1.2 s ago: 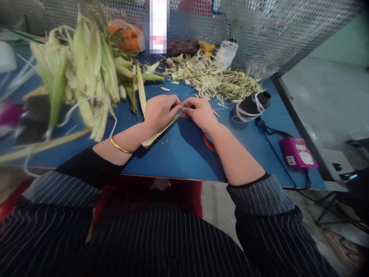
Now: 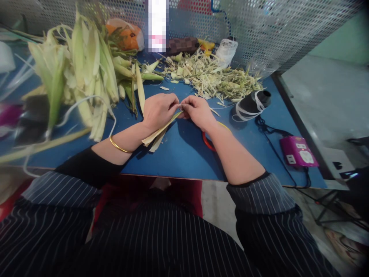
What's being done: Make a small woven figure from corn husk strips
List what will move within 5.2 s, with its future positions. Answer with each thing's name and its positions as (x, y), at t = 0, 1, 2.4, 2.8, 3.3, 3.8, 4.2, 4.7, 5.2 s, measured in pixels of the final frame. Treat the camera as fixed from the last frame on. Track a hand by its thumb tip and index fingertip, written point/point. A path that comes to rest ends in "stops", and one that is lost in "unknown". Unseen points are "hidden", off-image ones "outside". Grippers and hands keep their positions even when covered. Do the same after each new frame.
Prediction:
bundle of corn husk strips: (165, 127) (169, 129) (169, 112) (163, 108) (158, 110) (151, 106) (147, 103) stops
scissors with red and yellow handles: (205, 137) (205, 137) (205, 137) (205, 137) (205, 137) (212, 128) (209, 124) (189, 117) (184, 116)
left hand: (179, 105)/(177, 107) (178, 98)/(173, 103) (183, 101)/(183, 107) (180, 92)/(178, 98) (177, 94)/(173, 99) (172, 86)/(167, 91) (166, 81)/(161, 86) (164, 80)/(161, 88) (164, 83)/(158, 93)
right hand: (180, 106)/(181, 108) (181, 99)/(183, 103) (191, 86)/(190, 90) (184, 94)/(184, 95) (177, 100)/(177, 102) (210, 125)/(215, 120) (211, 133)/(213, 118) (219, 99)/(180, 117) (211, 95)/(172, 116)

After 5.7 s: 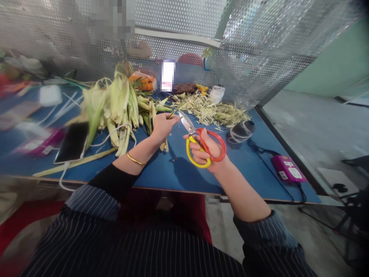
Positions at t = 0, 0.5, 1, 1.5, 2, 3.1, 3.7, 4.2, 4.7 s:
bundle of corn husk strips: (165, 131) (170, 141) (172, 140) (182, 136) (185, 136) (188, 131) (198, 116) (194, 117) (182, 120)
scissors with red and yellow handles: (197, 139) (199, 148) (203, 141) stops
left hand: (180, 118)/(178, 121) (185, 117)/(182, 121) (180, 115)/(181, 123) (184, 118)/(186, 118) (184, 116)/(184, 117) unknown
right hand: (202, 128)/(187, 139) (196, 136)/(196, 137) (194, 109)/(194, 114) (184, 129)/(183, 133) (181, 132)/(183, 138) (191, 126)/(189, 126) (195, 123)/(194, 126) (196, 123)/(197, 125) (186, 134)/(183, 137)

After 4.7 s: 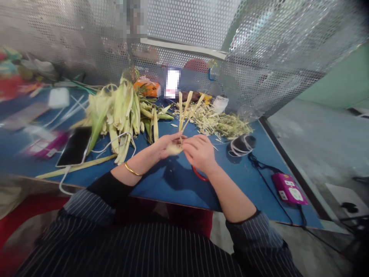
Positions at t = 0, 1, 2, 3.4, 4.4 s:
right hand: (185, 147)/(182, 149) (190, 145)/(187, 146) (189, 147)/(184, 148) (185, 147)/(186, 153) (188, 146)/(191, 152)

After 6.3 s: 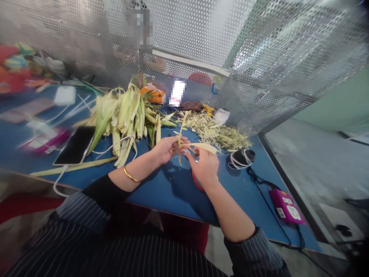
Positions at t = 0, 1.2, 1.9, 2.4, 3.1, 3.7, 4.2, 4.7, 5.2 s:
bundle of corn husk strips: (182, 144) (183, 141) (192, 155) (198, 150) (198, 149) (197, 151) (189, 144) (191, 145) (192, 145)
left hand: (181, 137)/(186, 140) (182, 136)/(186, 138) (196, 155)/(196, 162) (195, 156)/(198, 154) (198, 155)/(198, 153) (199, 159)/(198, 155) (191, 146)/(189, 142) stops
right hand: (185, 153)/(192, 149) (191, 148)/(189, 149) (197, 149)/(193, 147) (199, 144)/(196, 152) (200, 145)/(195, 149) (197, 146)/(200, 156) (200, 150)/(195, 146) (205, 146)/(199, 144) (201, 146)/(198, 148)

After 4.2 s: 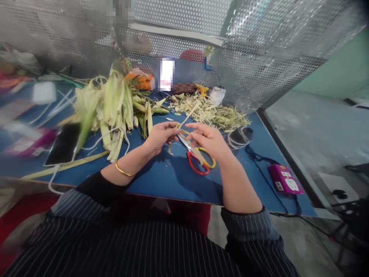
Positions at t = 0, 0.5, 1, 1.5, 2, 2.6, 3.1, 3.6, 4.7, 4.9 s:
bundle of corn husk strips: (180, 129) (181, 129) (183, 129) (183, 129) (184, 131) (183, 132) (182, 133) (180, 129) (190, 157) (190, 155)
left hand: (182, 130)/(181, 127) (183, 132)/(180, 129) (183, 131)/(179, 128) (184, 133)/(181, 130) (185, 134)/(181, 130) (185, 136)/(182, 132) (186, 135)/(183, 133) (183, 132)/(180, 131) (193, 161)/(193, 161) (195, 157)/(194, 160)
right hand: (192, 133)/(187, 130) (195, 128)/(189, 127) (192, 130)/(189, 131) (192, 130)/(186, 129) (192, 132)/(190, 136) (189, 132)/(187, 135) (188, 131)/(187, 133) (189, 133)/(186, 134) (206, 119)/(205, 126) (201, 122)/(200, 127)

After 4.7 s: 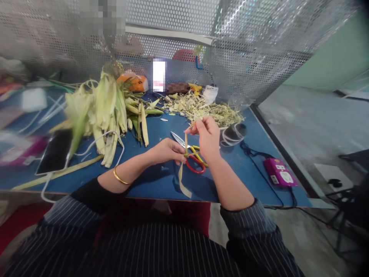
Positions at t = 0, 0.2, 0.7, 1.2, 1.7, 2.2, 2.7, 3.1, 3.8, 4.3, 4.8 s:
bundle of corn husk strips: (185, 156) (184, 155) (183, 141) (181, 134) (174, 124) (174, 128) (171, 129) (174, 131) (179, 136) (180, 136) (180, 141)
left hand: (188, 161)/(188, 161) (190, 156)/(189, 159) (184, 141)/(184, 142) (181, 135)/(181, 137) (173, 126)/(175, 124) (176, 130)/(179, 128) (173, 130)/(176, 128) (176, 132)/(177, 131) (182, 136)/(179, 141) (183, 135)/(180, 144) (186, 146)/(182, 153)
right hand: (198, 118)/(198, 125) (194, 121)/(193, 126) (200, 123)/(197, 124) (189, 124)/(188, 129) (187, 126)/(190, 128) (174, 135)/(175, 142) (171, 142)/(175, 148) (182, 128)/(184, 130) (185, 126)/(184, 132) (179, 131)/(185, 139) (177, 135)/(180, 141)

